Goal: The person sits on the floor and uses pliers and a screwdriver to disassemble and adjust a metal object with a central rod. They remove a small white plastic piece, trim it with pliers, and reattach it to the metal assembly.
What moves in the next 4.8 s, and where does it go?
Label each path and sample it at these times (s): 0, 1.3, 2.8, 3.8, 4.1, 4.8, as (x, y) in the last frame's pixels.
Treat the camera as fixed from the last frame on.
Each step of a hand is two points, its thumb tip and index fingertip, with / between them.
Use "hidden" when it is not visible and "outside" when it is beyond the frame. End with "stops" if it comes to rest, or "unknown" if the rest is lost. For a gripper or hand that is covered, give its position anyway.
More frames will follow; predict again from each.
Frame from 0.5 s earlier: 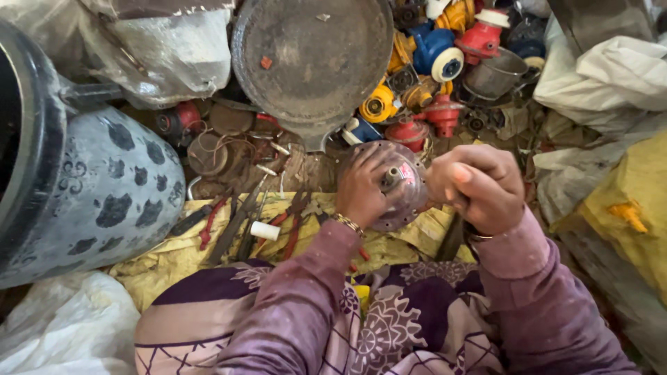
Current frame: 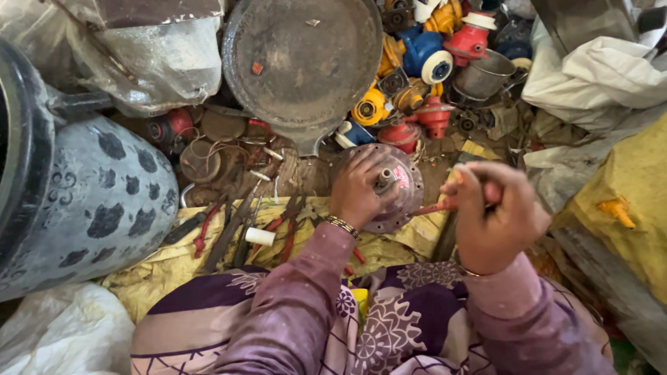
red-handled screwdriver: (461, 201) (529, 198) (572, 215) (568, 213) (569, 211) (518, 185)
left hand: (398, 185)/(393, 164) (405, 192)/(366, 157) (379, 229)/(371, 143) (347, 191)/(345, 161) (319, 173)/(326, 159) (332, 172)/(329, 172)
right hand: (466, 166)/(474, 165) (582, 194)/(543, 204) outside/(620, 219) (665, 213)/(602, 222) (660, 206)/(599, 216) (526, 186)/(524, 202)

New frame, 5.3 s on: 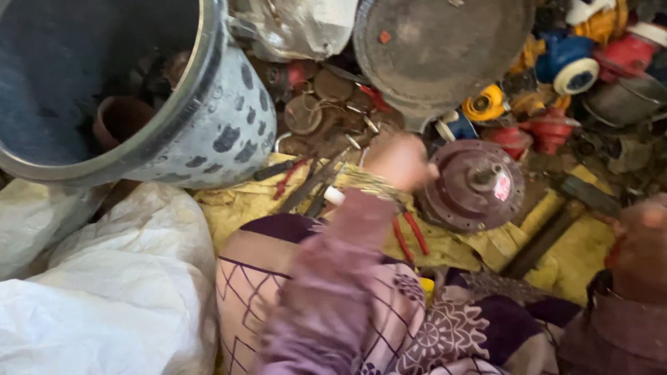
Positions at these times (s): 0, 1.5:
left hand: (429, 173)/(415, 167) (278, 73)/(287, 67)
right hand: (622, 226)/(620, 238) (328, 208)/(326, 202)

